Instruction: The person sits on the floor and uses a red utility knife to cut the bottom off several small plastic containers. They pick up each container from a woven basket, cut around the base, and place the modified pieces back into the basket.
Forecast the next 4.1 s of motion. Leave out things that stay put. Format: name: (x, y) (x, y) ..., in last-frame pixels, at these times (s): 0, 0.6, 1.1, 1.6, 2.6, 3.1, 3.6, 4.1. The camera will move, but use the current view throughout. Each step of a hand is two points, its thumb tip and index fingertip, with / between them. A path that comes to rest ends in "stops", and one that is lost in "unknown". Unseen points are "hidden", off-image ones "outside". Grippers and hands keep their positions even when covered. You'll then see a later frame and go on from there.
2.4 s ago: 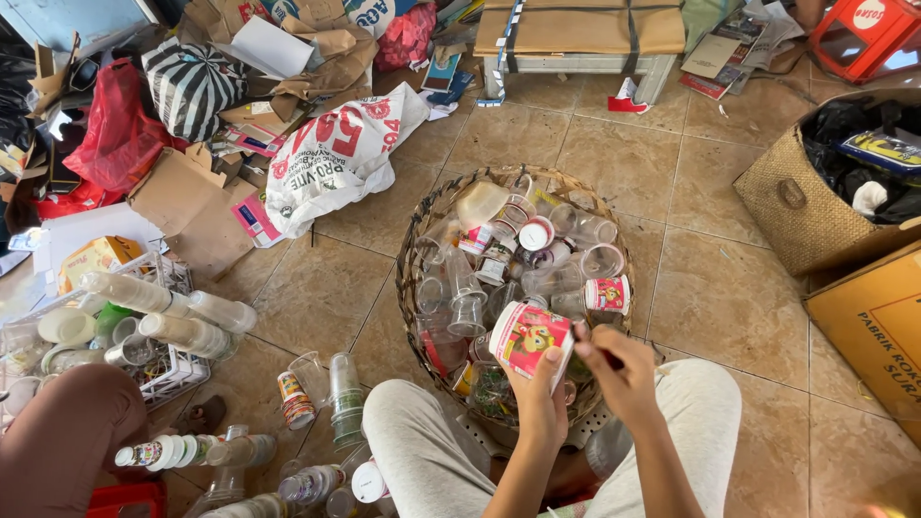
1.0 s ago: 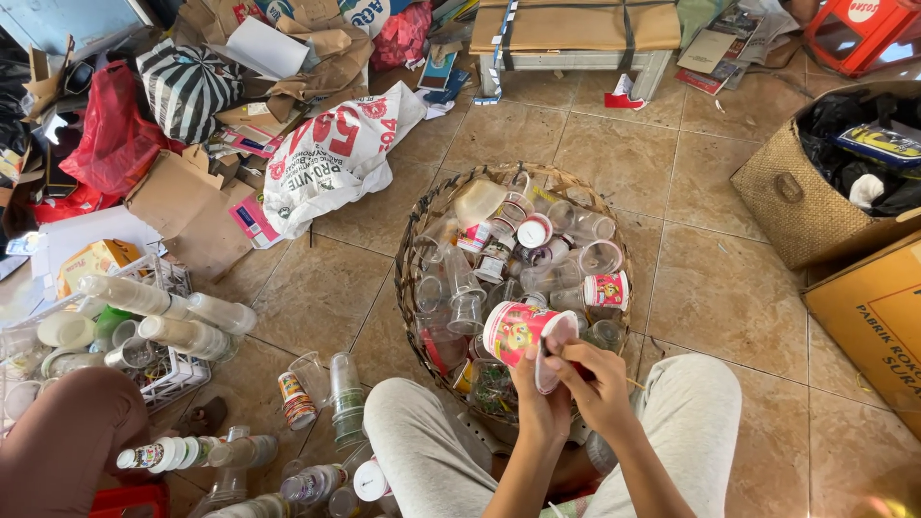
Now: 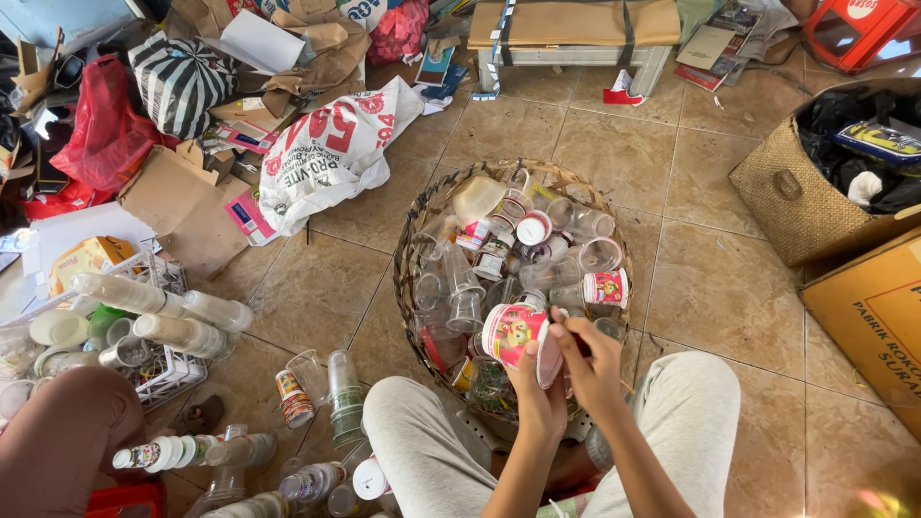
pink and white printed plastic cup: (521, 340) (521, 340) (522, 332) (527, 333) (524, 333) (463, 335) (396, 342) (384, 346)
red utility knife: (578, 342) (589, 344) (569, 347) (574, 379) (577, 370) (601, 369) (591, 377) (582, 379)
left hand: (534, 349)/(524, 324) (537, 355)/(521, 331) (525, 343)/(528, 322) (519, 341)/(534, 335) (521, 341)/(532, 329) (474, 338)/(440, 330) (390, 346)/(395, 331) (373, 355)/(383, 334)
right hand: (552, 332)/(551, 331) (564, 336)/(557, 324) (547, 343)/(547, 336) (539, 381)/(548, 375) (545, 376)/(548, 368) (615, 332)/(604, 338) (602, 319)/(581, 314) (585, 321)/(590, 362)

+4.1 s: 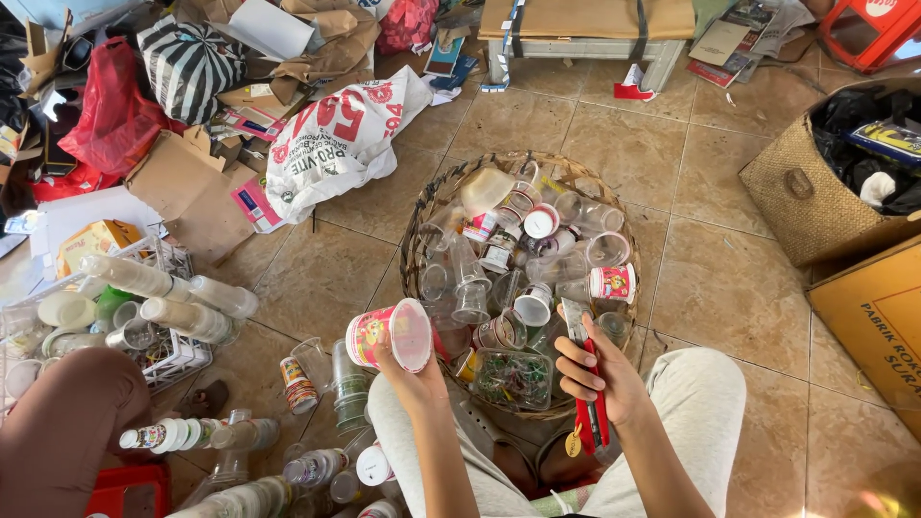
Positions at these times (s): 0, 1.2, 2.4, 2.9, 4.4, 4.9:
pink and white printed plastic cup: (389, 337) (413, 337) (493, 330) (503, 336) (505, 358) (524, 360)
red utility knife: (587, 374) (534, 375) (578, 384) (591, 376) (641, 343) (654, 368)
left hand: (377, 346)/(387, 325) (372, 341)/(399, 326) (467, 349)/(497, 306) (467, 329)/(503, 313) (522, 349)/(472, 326) (556, 357)/(494, 318)
right hand: (592, 316)/(596, 358) (521, 387)/(531, 385) (546, 387)/(559, 386) (548, 381)/(558, 376) (638, 323)/(633, 329) (666, 324)/(680, 321)

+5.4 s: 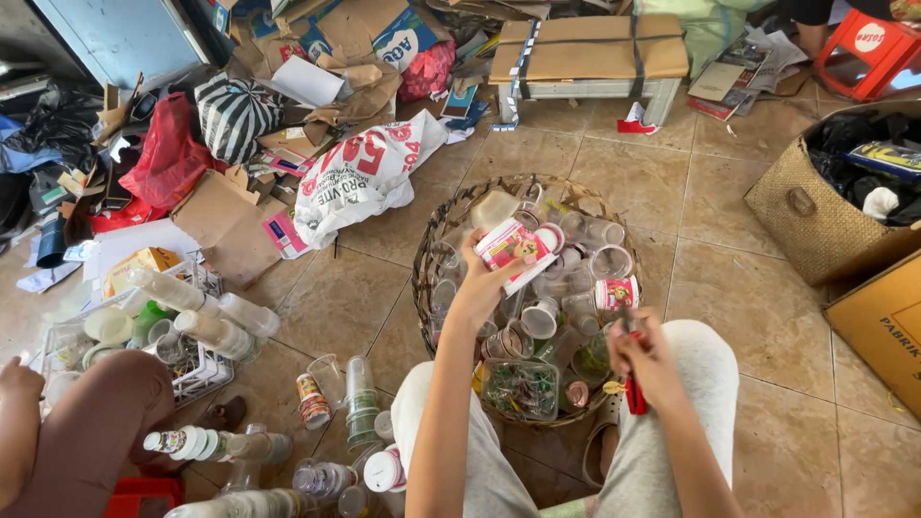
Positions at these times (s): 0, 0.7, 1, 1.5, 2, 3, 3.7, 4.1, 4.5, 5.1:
pink and white printed plastic cup: (515, 255) (497, 281) (495, 277) (482, 277) (470, 279) (498, 277) stops
red utility knife: (630, 360) (536, 244) (526, 252) (522, 258) (567, 273) (535, 295) (533, 291) (532, 287) (528, 285) (536, 278)
left hand: (533, 260)/(482, 232) (483, 269)/(467, 256) (498, 271)/(473, 246) (500, 269)/(461, 248) (456, 263)/(448, 262) (481, 265)/(502, 264) (482, 268)/(508, 262) (494, 268)/(507, 272) (490, 270)/(505, 271) (502, 267)/(490, 277)
right hand: (619, 326)/(618, 312) (506, 256)/(512, 236) (491, 257)/(496, 245) (486, 253)/(483, 247) (561, 223)/(545, 216) (503, 287)/(509, 292) (503, 279)/(508, 280) (502, 273)/(515, 286) (501, 275)/(513, 285) (508, 267)/(517, 281)

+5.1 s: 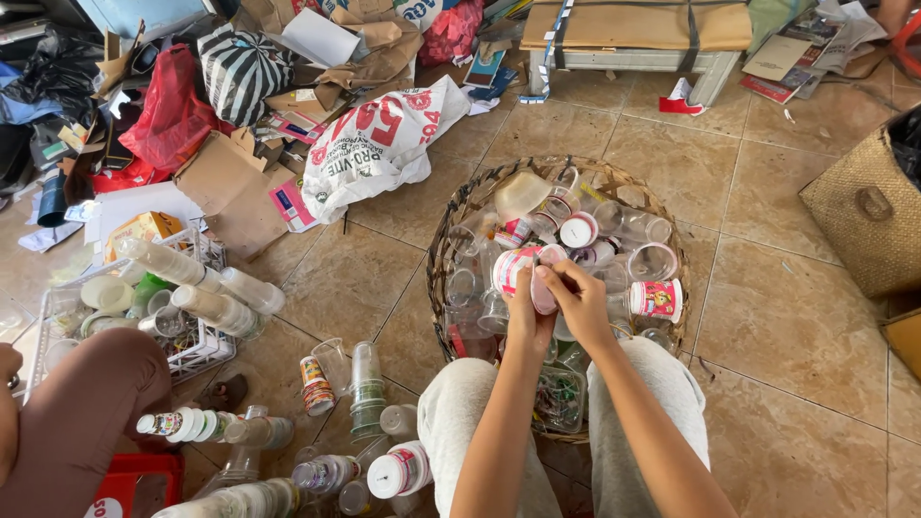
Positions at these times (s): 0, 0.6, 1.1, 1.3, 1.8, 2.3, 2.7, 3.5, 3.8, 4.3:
pink and white printed plastic cup: (528, 276) (510, 271) (514, 273) (517, 274) (530, 279) (526, 279) (528, 280) (530, 289) (527, 286) (535, 289)
red utility knife: (570, 285) (555, 305) (555, 312) (558, 311) (571, 296) (564, 308) (570, 300) stops
left hand: (529, 265)/(513, 273) (479, 261)/(512, 255) (494, 255)/(526, 258) (496, 257)/(525, 258) (521, 266)/(518, 274) (516, 273)/(512, 281) (524, 268)/(511, 281) (519, 275)/(523, 278) (512, 275)/(529, 274) (523, 273)/(520, 287)
right hand: (537, 270)/(547, 287) (516, 300)/(528, 304) (518, 299)/(524, 307) (519, 301)/(525, 305) (539, 283)/(549, 293) (529, 304)/(541, 312) (533, 290)/(541, 294) (535, 295)/(546, 300) (535, 299)/(547, 303) (536, 290)/(548, 298)

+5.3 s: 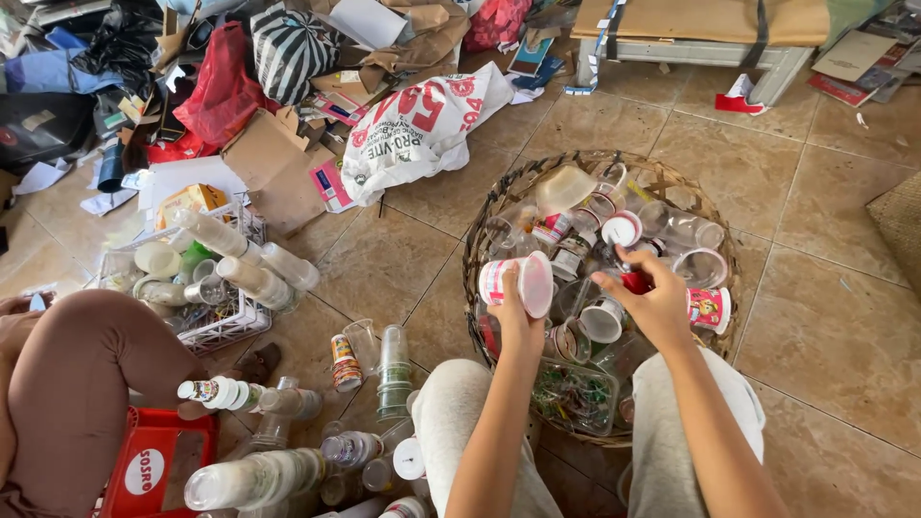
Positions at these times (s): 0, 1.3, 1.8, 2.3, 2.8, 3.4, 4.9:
pink and white printed plastic cup: (517, 283) (518, 271) (517, 272) (526, 262) (520, 250) (505, 277) (498, 270)
red utility knife: (633, 276) (552, 70) (584, 272) (559, 319) (574, 321) (562, 336) (568, 322)
left hand: (511, 265)/(495, 293) (514, 255)/(503, 277) (493, 247)/(506, 253) (485, 262)/(521, 252) (509, 258)/(498, 248) (463, 264)/(494, 240) (458, 268)/(481, 251)
right hand: (595, 277)/(618, 263) (545, 81)/(542, 57) (570, 242)/(566, 226) (558, 325)/(549, 300) (575, 326)/(562, 306) (561, 342)/(544, 322) (563, 328)/(546, 309)

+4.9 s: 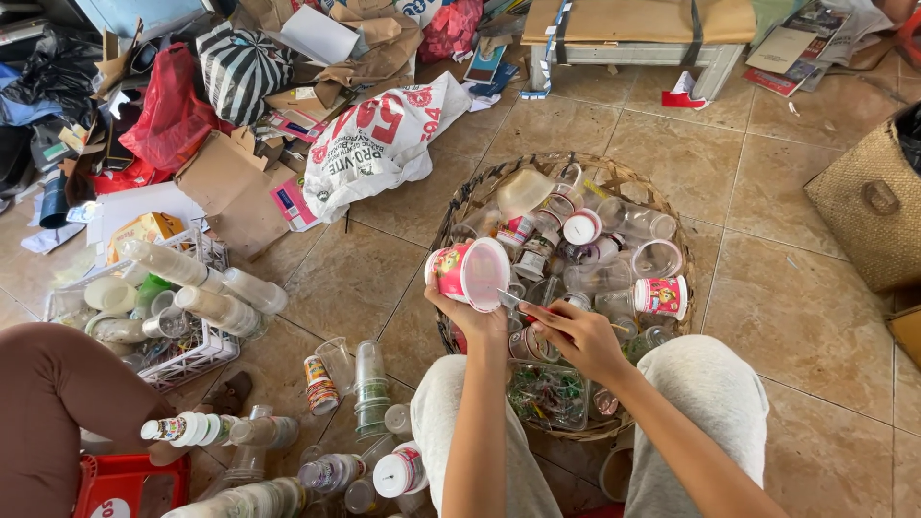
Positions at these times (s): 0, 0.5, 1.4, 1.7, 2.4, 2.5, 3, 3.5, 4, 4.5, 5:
pink and white printed plastic cup: (469, 272) (481, 270) (484, 272) (489, 271) (482, 270) (483, 270) (498, 275) (510, 281) (504, 280) (548, 287) (540, 285)
red utility knife: (541, 317) (541, 305) (541, 316) (548, 311) (542, 302) (541, 300) (554, 292) (571, 286) (554, 321) (567, 292) (562, 300)
left hand: (429, 273)/(451, 255) (435, 264)/(463, 251) (439, 269)/(469, 255) (441, 264)/(470, 252) (435, 268)/(463, 256) (435, 267)/(462, 255) (458, 251)/(480, 251) (472, 247)/(501, 255) (473, 251)/(496, 250) (527, 269)/(550, 268) (520, 269)/(540, 267)
right hand: (536, 323)/(519, 306) (540, 312)/(525, 295) (537, 324)/(524, 307) (542, 316)/(532, 299) (533, 312)/(530, 308) (533, 309)/(525, 303) (552, 305)/(539, 291) (565, 298)/(556, 283) (548, 326)/(533, 303) (555, 297)/(549, 283) (556, 302)/(549, 289)

